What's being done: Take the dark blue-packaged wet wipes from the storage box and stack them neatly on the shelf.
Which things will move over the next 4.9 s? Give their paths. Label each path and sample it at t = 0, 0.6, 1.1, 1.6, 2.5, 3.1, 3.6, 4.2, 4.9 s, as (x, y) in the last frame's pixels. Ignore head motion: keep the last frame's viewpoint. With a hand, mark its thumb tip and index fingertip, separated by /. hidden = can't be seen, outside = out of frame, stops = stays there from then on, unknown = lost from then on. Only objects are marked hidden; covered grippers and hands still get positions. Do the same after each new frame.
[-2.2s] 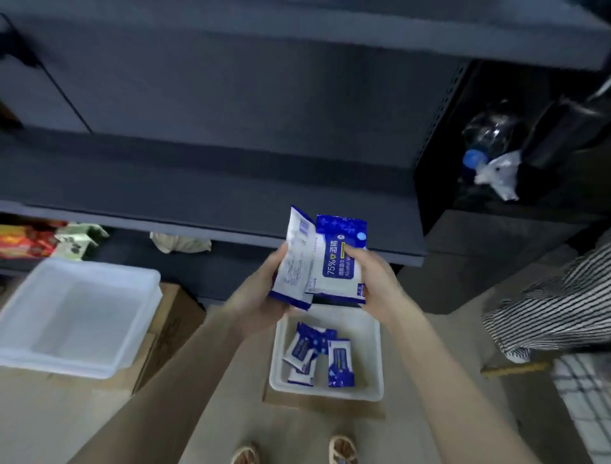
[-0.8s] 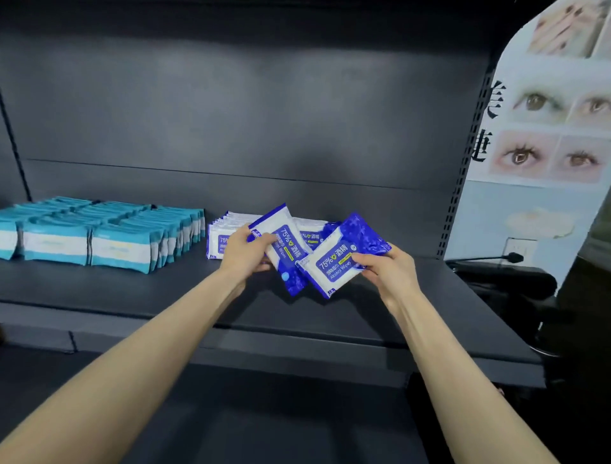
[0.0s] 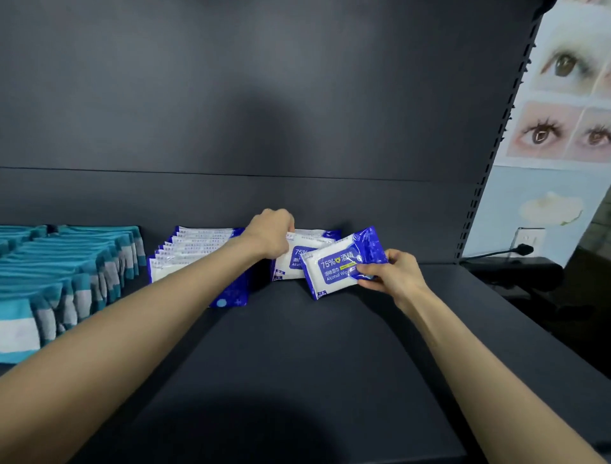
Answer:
dark blue wet wipes pack: (344, 263) (310, 266) (307, 266) (308, 266) (317, 275) stops
left hand: (280, 243)/(288, 236) (292, 276)/(288, 233) (287, 270)/(291, 224) (287, 270)/(293, 226) (363, 346)/(344, 285) outside outside outside outside
right hand: (356, 267)/(369, 262) (317, 279)/(349, 244) (326, 275)/(339, 250) (325, 273)/(330, 228) (428, 330)/(428, 281) outside outside outside outside

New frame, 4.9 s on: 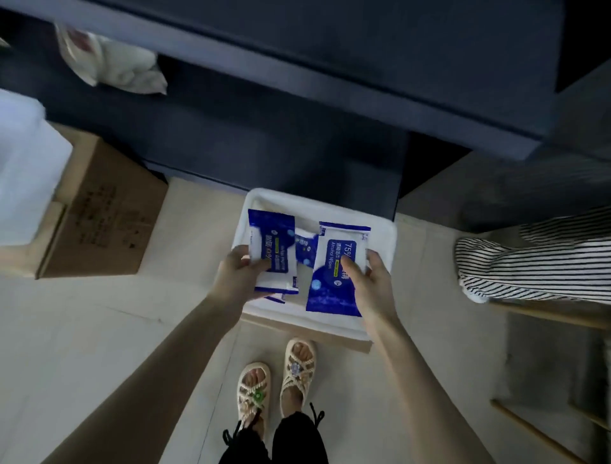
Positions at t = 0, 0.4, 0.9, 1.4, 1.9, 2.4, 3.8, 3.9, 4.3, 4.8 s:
dark blue wet wipes pack: (273, 251) (138, 92) hidden hidden hidden hidden hidden hidden hidden hidden
dark blue wet wipes pack: (338, 270) (344, 129) hidden hidden hidden hidden hidden hidden hidden hidden
left hand: (268, 259)/(263, 248) (120, 134)/(119, 104) unknown
right hand: (342, 256)/(344, 252) (334, 177)/(368, 91) unknown

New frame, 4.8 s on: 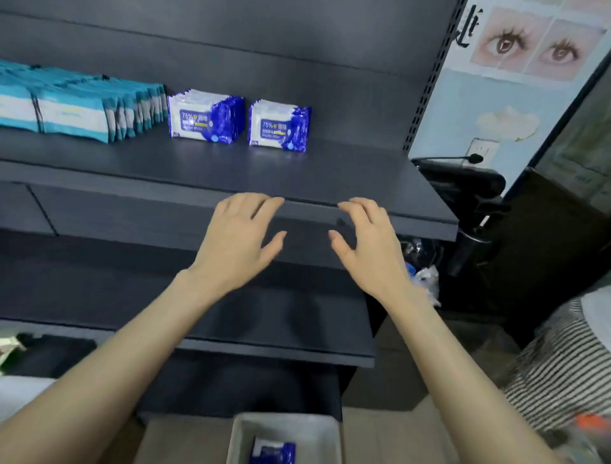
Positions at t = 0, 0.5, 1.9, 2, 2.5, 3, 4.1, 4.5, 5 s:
dark blue wet wipes pack: (266, 459) (266, 459) outside outside (246, 442) (275, 344) (252, 100) (252, 96) hidden
dark blue wet wipes pack: (276, 451) (276, 451) (280, 455) (287, 461) (300, 421) (325, 308) (295, 123) (282, 123) (271, 125)
left hand: (280, 231)/(275, 203) (254, 419)/(253, 397) outside outside (234, 451)/(228, 442) (243, 312)/(252, 295) (257, 112)/(257, 100) (246, 114)/(258, 99) (263, 137)/(267, 100)
right hand: (332, 232)/(340, 205) (299, 414)/(303, 392) (284, 458)/(289, 458) (288, 462)/(294, 459) (306, 432)/(309, 416) (326, 306)/(324, 285) (305, 136)/(313, 124) (293, 133)/(297, 120) (280, 136)/(292, 100)

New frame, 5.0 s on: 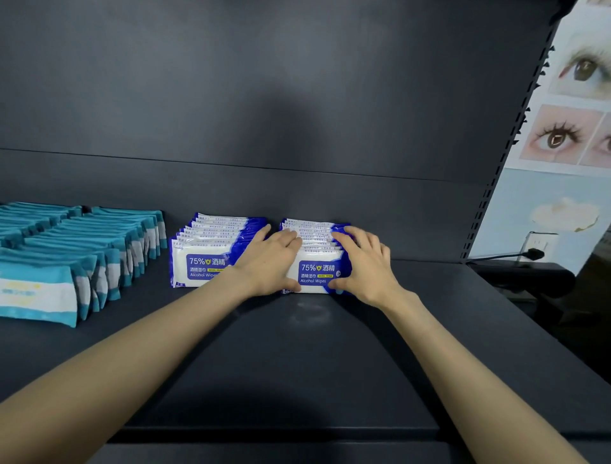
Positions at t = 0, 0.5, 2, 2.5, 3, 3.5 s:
left hand: (303, 282)/(302, 231) (300, 280)/(305, 227) (237, 285)/(242, 218) stops
right hand: (326, 279)/(335, 230) (323, 279)/(329, 227) (297, 282)/(299, 224) (296, 272)/(300, 226) (298, 278)/(302, 229) (294, 278)/(301, 227)

